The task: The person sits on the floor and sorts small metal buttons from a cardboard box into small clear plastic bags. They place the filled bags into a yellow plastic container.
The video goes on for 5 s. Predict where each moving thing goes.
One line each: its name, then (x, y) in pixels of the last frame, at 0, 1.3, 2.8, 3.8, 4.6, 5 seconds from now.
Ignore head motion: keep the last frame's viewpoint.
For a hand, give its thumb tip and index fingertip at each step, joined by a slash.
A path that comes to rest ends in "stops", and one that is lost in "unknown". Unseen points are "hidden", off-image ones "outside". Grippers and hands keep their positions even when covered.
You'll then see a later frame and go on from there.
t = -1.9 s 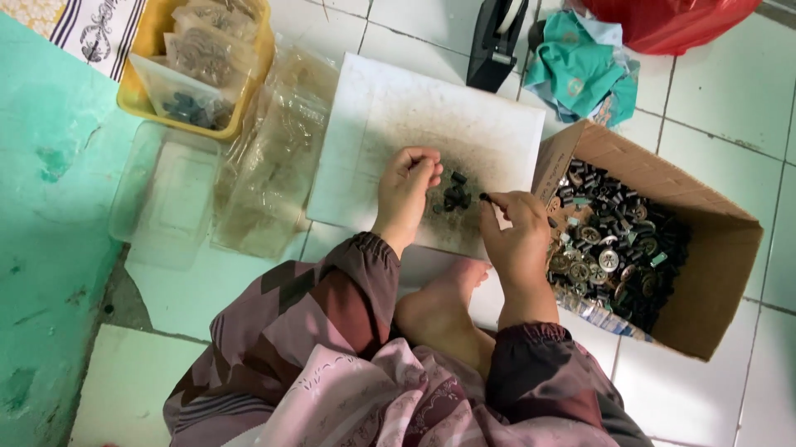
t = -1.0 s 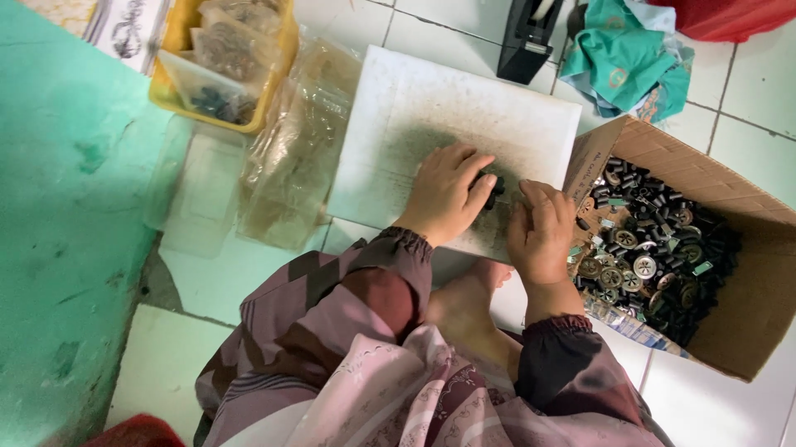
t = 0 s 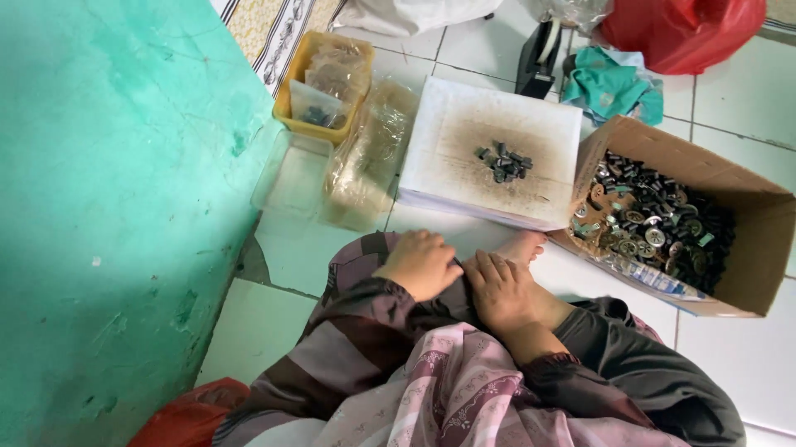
small clear plastic bag: hidden hidden (370, 199) (514, 293) (517, 329) (515, 318)
left hand: (459, 267)/(442, 265) (346, 233)/(338, 222) (353, 213)/(351, 210) (520, 327)/(520, 296) (498, 305)/(483, 306) (498, 311)/(481, 307)
right hand: (474, 286)/(468, 268) (484, 291)/(476, 277) (566, 254)/(567, 239) (525, 319)/(533, 318) (566, 327)/(566, 327) (559, 305)/(558, 304)

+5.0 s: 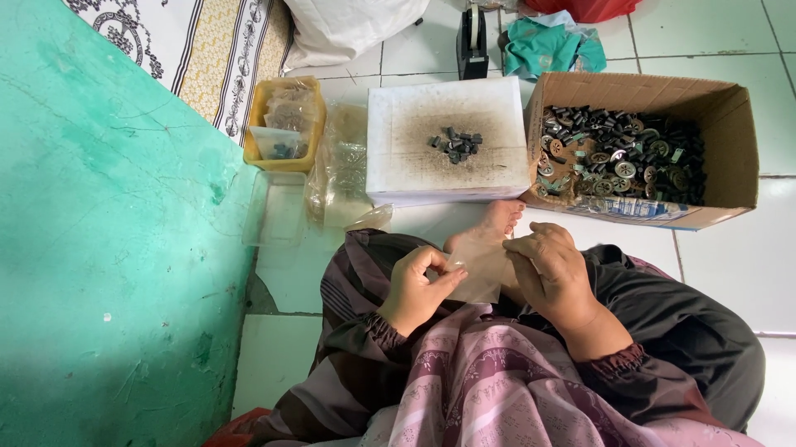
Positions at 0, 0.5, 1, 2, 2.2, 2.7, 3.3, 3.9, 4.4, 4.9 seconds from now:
small clear plastic bag: (479, 272) (475, 272) (458, 260) (442, 228) (452, 206) (457, 212) (455, 178) (448, 159) (438, 127) (445, 141)
bunch of small dark metal buttons: (455, 144) (455, 144) (455, 144) (455, 144) (455, 144) (455, 144) (455, 144) (455, 144) (455, 144) (455, 115)
left hand: (465, 271)/(449, 272) (461, 271)/(450, 255) (449, 254)/(445, 263) (414, 223)/(428, 215) (422, 202)/(439, 199) (428, 208)/(445, 203) (426, 176)/(447, 155) (413, 156)/(441, 126) (406, 124)/(429, 92) (422, 126)/(443, 103)
right hand: (512, 249)/(509, 247) (504, 258)/(502, 261) (466, 281)/(462, 280) (487, 163)/(477, 160) (483, 152)/(479, 149) (482, 150)/(476, 148) (482, 131)/(475, 119) (484, 157)/(475, 147) (489, 158)/(485, 149) (459, 123)/(458, 112)

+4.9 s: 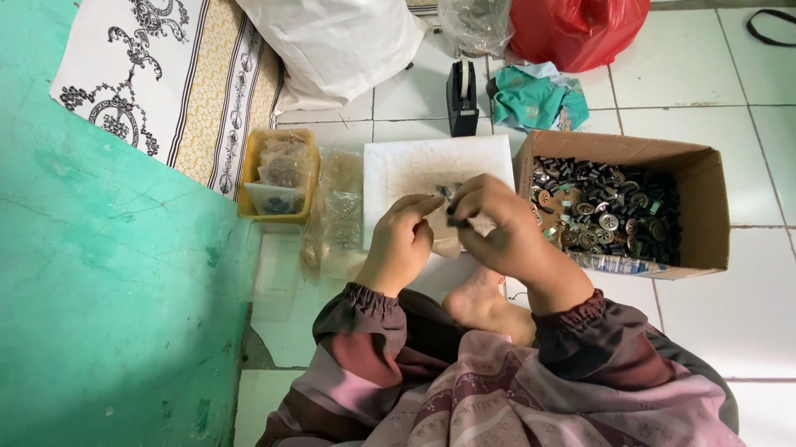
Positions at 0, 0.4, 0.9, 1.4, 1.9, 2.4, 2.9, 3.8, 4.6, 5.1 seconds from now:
small clear plastic bag: (443, 232) (419, 225) (411, 240) (417, 244) (429, 247) (414, 227) (407, 231) (424, 242) (413, 245) (414, 243)
bunch of small dark metal buttons: (453, 216) (426, 238) (409, 250) (412, 256) (413, 245) (415, 233) (401, 243) (411, 248) (408, 258) (409, 259)
left hand: (420, 217)/(440, 196) (389, 216)/(409, 189) (387, 236)/(402, 210) (395, 238)/(411, 213) (407, 238)/(424, 214) (382, 225)/(397, 195) (381, 229)/(393, 203) (392, 238)/(407, 210) (389, 243)/(402, 215) (392, 243)/(403, 216)
right hand: (457, 222)/(456, 218) (475, 189)/(464, 185) (458, 220)/(454, 218) (462, 223)/(462, 218) (437, 233)/(436, 229) (469, 183)/(463, 175) (443, 212)/(444, 214) (468, 200)/(466, 190) (454, 209)/(449, 211) (461, 197)/(460, 189)

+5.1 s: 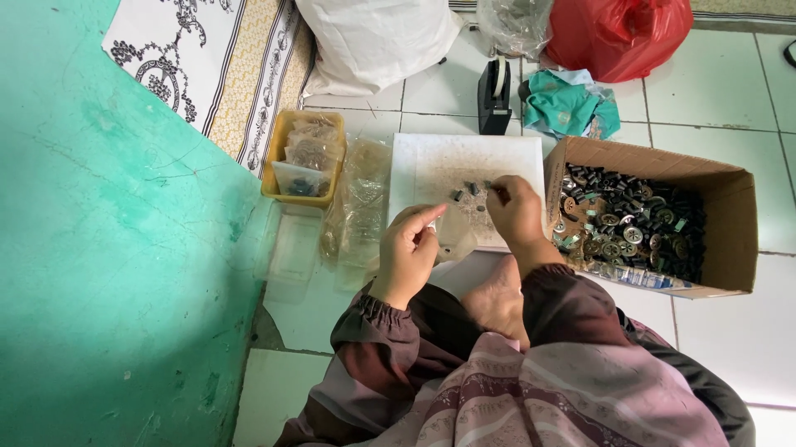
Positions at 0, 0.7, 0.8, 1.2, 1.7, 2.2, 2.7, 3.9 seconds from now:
small clear plastic bag: (453, 233) (470, 225) (469, 227) (459, 231) (456, 233) (456, 233) (448, 236) (454, 300)
bunch of small dark metal buttons: (445, 250) (465, 228) (460, 229) (452, 228) (443, 226) (441, 238) (438, 249) hidden
left hand: (430, 231)/(445, 205) (438, 220)/(458, 187) (438, 224)/(457, 191) (433, 227)/(447, 197) (431, 222)/(446, 199) (426, 232)/(439, 200) (423, 235)/(434, 207) (435, 291)/(455, 279)
right hand: (492, 194)/(492, 186) (496, 192)/(492, 177) (484, 198)/(479, 180) (484, 193)/(481, 187) (453, 226)/(453, 208) (484, 215)/(475, 208) (491, 215)/(486, 218) (461, 210)/(454, 208)

